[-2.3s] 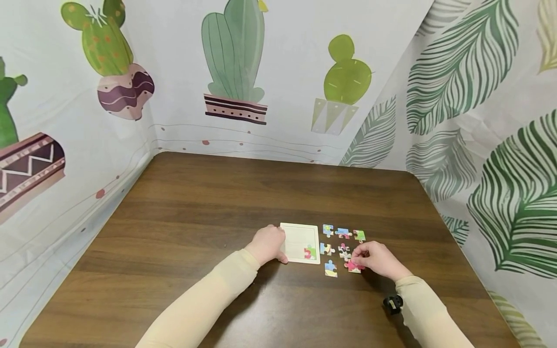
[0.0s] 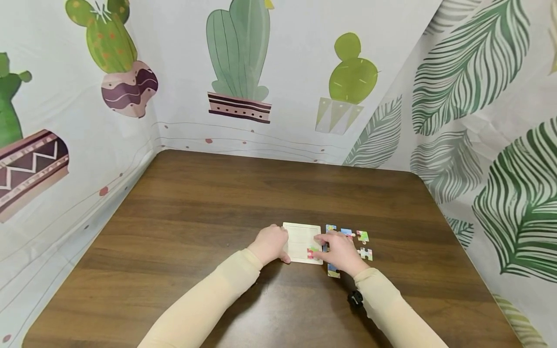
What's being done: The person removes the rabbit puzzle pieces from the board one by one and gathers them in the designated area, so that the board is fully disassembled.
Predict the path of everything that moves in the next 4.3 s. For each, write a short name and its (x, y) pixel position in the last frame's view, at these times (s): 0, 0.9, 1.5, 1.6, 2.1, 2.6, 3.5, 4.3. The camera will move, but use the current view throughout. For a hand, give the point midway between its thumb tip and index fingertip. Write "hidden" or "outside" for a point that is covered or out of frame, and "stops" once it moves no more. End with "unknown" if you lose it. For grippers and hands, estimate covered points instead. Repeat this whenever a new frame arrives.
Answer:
green and pink corner puzzle piece: (313, 253) (314, 253) (314, 252) (314, 252) (317, 251) (332, 255) (369, 268) (374, 271)
right hand: (315, 248) (314, 252) (315, 249) (315, 248) (320, 245) (334, 250) (370, 261) (375, 264)

